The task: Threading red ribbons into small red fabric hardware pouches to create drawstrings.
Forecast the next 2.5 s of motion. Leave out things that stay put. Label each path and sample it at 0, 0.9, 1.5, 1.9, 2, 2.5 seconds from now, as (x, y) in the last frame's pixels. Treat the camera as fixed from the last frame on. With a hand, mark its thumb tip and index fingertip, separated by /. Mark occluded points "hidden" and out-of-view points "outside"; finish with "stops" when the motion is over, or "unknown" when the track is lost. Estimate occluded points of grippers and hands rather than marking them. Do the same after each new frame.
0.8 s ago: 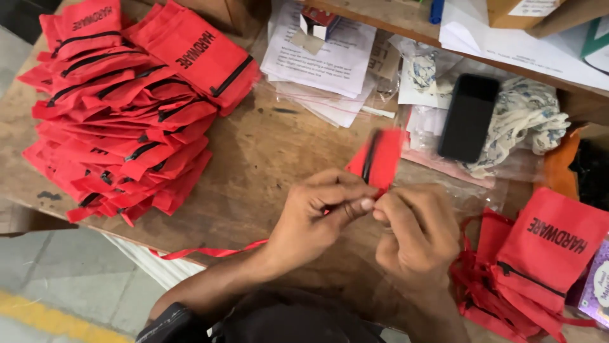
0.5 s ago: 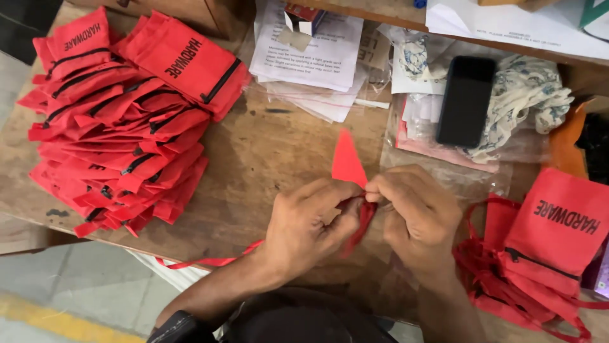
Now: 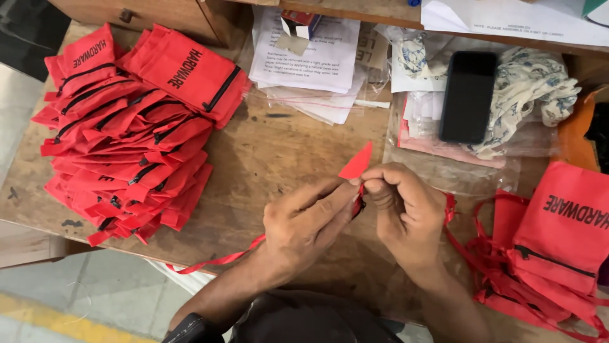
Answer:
red fabric zipper pouch: (357, 176) (355, 197) (314, 220) (364, 208) (369, 218) (331, 205)
red ribbon: (361, 188) (349, 200) (355, 188) (368, 191) (366, 195) (361, 224)
left hand: (349, 202)/(355, 184) (337, 199)/(340, 198) (342, 195)/(350, 189) (343, 198)/(351, 191) (342, 194)/(349, 189) (347, 214)/(349, 204)
right hand: (369, 178)/(370, 175) (356, 205)/(364, 176) (361, 192)/(364, 182) (387, 186)/(393, 187) (387, 197)/(389, 201) (367, 241)/(365, 219)

